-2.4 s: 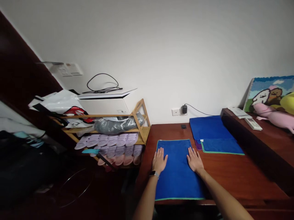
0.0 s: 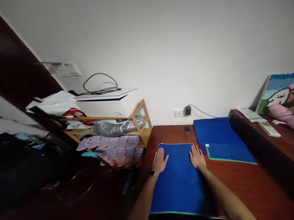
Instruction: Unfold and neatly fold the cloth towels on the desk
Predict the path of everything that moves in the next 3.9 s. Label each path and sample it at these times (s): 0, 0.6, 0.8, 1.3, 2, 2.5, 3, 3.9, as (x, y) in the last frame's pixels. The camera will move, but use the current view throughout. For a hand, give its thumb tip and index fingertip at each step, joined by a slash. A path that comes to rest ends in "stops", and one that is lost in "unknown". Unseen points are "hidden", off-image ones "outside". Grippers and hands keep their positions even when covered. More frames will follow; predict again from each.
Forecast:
blue towel with green edging: (179, 175) (179, 175) (179, 175) (179, 175) (179, 175) (179, 175) (177, 180) outside
left hand: (167, 156)/(163, 148) (167, 154)/(165, 147) (183, 160)/(181, 151) (164, 170)/(160, 161) (190, 176)/(188, 164) (153, 189)/(152, 177) (151, 211)/(158, 205) (187, 156)/(185, 153)
right hand: (190, 152)/(192, 146) (191, 164)/(193, 155) (192, 164)/(192, 155) (191, 163)/(193, 155) (195, 186)/(195, 173) (197, 189)/(195, 176) (210, 219)/(201, 210) (285, 176)/(270, 165)

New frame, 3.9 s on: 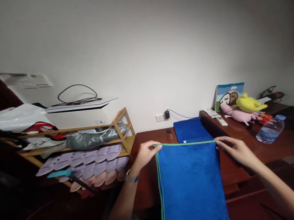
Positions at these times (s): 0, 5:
left hand: (162, 146)/(161, 146) (162, 163)/(163, 159)

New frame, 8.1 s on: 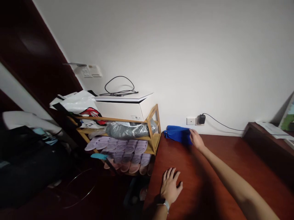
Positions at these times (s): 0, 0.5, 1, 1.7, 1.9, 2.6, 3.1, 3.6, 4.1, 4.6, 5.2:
blue towel with white tag: (180, 134) (212, 182) outside outside outside outside (223, 174) (214, 183) (215, 193) (215, 195) (215, 195)
left hand: (181, 183)/(181, 172) (180, 180)/(180, 173) (213, 200)/(211, 179) outside (153, 205)/(159, 201) (122, 183)/(127, 178) (150, 130)/(152, 134) (161, 180)/(157, 186) (159, 198)/(158, 195) (155, 208)/(156, 202) (168, 197)/(166, 181)
right hand: (191, 135)/(189, 128) (244, 136)/(235, 123) (232, 217)/(218, 202) outside outside outside outside (278, 215)/(279, 216) outside outside (258, 215)/(256, 198)

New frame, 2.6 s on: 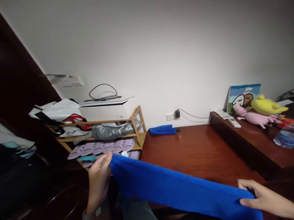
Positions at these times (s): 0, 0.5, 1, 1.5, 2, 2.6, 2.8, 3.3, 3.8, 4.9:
blue towel with white tag: (181, 191) (180, 140) (183, 154) (185, 162) (186, 165) stops
left hand: (112, 153)/(116, 154) (131, 123)/(134, 127) (145, 163)/(143, 169) (145, 178)/(145, 178) (143, 187)/(144, 184) (154, 177)/(151, 167) (155, 179)/(152, 168) (154, 155)/(155, 150) (155, 154)/(154, 148) (154, 154)/(151, 149)
right hand: (239, 200)/(248, 199) (228, 128)/(233, 129) (223, 166)/(224, 167) (235, 172)/(232, 172) (239, 178)/(236, 178) (214, 171)/(215, 162) (206, 164)/(206, 157) (169, 157)/(169, 151) (184, 150)/(184, 145) (206, 145)/(211, 142)

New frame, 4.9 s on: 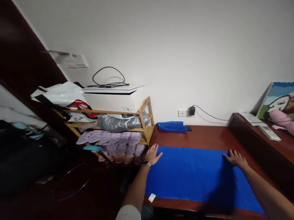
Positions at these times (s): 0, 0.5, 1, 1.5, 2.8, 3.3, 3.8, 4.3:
left hand: (161, 152)/(158, 145) (160, 152)/(157, 145) (160, 152)/(157, 144) (160, 152)/(157, 144) (160, 148)/(158, 143) (160, 176)/(160, 166) (159, 177)/(159, 166) (155, 179)/(155, 168)
right hand: (223, 153)/(230, 150) (167, 154)/(168, 147) (233, 157)/(236, 152) (220, 153)/(221, 145) (230, 155)/(233, 151) (171, 172)/(171, 161) (220, 182)/(221, 171) (245, 189)/(244, 173)

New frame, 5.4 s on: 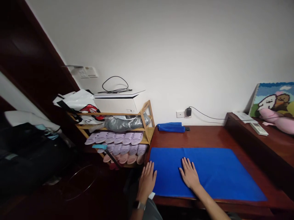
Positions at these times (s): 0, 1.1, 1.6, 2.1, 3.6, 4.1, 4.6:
left hand: (155, 171)/(154, 161) (162, 153)/(161, 146) (163, 153)/(161, 146) (163, 153)/(161, 146) (157, 149)/(158, 145) (164, 175)/(163, 165) (163, 174)/(163, 165)
right hand: (179, 168)/(181, 159) (224, 155)/(227, 151) (225, 153)/(229, 150) (226, 154)/(232, 151) (213, 155)/(213, 149) (170, 172)/(171, 162) (245, 180)/(247, 172)

